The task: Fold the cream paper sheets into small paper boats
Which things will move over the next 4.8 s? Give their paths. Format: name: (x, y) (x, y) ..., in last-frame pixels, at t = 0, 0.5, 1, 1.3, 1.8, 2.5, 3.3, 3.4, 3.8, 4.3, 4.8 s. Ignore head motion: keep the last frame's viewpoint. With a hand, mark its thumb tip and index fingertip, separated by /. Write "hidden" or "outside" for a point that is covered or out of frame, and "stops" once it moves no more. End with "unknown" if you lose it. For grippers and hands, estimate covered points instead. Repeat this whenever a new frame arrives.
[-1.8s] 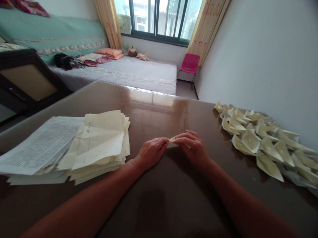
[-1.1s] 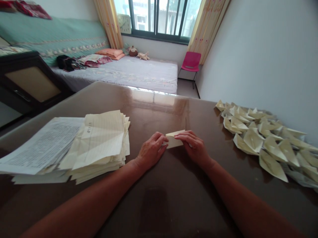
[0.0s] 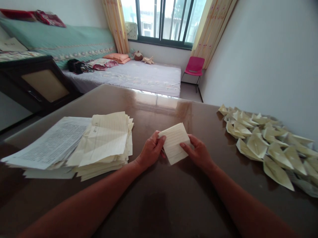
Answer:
left hand: (166, 137)/(165, 139) (171, 152)/(175, 150) (172, 153)/(174, 153) (165, 154)/(170, 153) (166, 153)/(168, 153) (167, 155)/(172, 151) (170, 156)/(174, 152) (170, 156)/(174, 152) (170, 155)/(174, 152) (165, 149)/(170, 145) (167, 153)/(174, 141)
right hand: (182, 144)/(181, 135) (183, 139)/(183, 132) (181, 156)/(177, 154) (181, 152)/(179, 154) (179, 146)/(180, 147) (179, 146)/(181, 147) (180, 147)/(179, 145) (181, 151)/(178, 150) (190, 157)/(187, 155) (181, 156)/(176, 154) (181, 148)/(177, 144)

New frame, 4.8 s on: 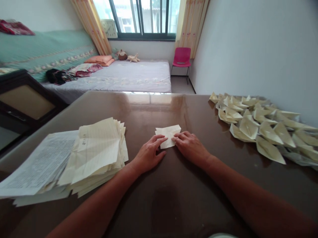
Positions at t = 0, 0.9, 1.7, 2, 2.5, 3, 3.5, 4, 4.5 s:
left hand: (163, 152)/(168, 139) (166, 148)/(164, 148) (163, 146)/(163, 142) (163, 144)/(163, 142) (163, 145)/(163, 142) (171, 158)/(172, 141) (172, 162)/(175, 143) stops
right hand: (177, 143)/(173, 140) (174, 150)/(174, 149) (169, 145)/(173, 146) (168, 144)/(173, 145) (168, 144)/(173, 144) (170, 144)/(173, 143) (176, 147)/(174, 147) (179, 156)/(174, 152) (176, 158)/(172, 149)

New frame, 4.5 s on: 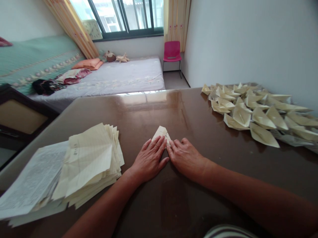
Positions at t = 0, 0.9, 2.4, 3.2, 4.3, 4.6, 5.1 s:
folded cream paper: (162, 138) (163, 138) (170, 143) (167, 145) stops
left hand: (168, 159)/(168, 142) (161, 152)/(164, 143) (157, 141)/(159, 134) (157, 145)/(161, 144) (164, 155)/(165, 149) (163, 154)/(163, 153) (157, 145)/(157, 147)
right hand: (172, 156)/(168, 147) (172, 152)/(171, 151) (170, 139)/(164, 135) (171, 137)/(164, 140) (173, 155)/(163, 139) (172, 157)/(164, 141) (171, 140)/(172, 142)

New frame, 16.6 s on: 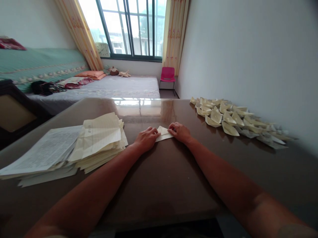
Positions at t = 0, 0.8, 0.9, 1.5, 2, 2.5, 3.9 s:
left hand: (157, 137)/(161, 135) (157, 137)/(161, 135) (157, 137)/(161, 135) (160, 141)/(159, 143) (161, 140)/(163, 140) (162, 139)/(159, 142) (162, 141)/(161, 141)
right hand: (169, 130)/(170, 130) (169, 129)/(169, 129) (169, 129)/(169, 129) (166, 135)/(166, 134) (170, 133)/(171, 131) (170, 135)/(172, 134) (172, 136)/(172, 133)

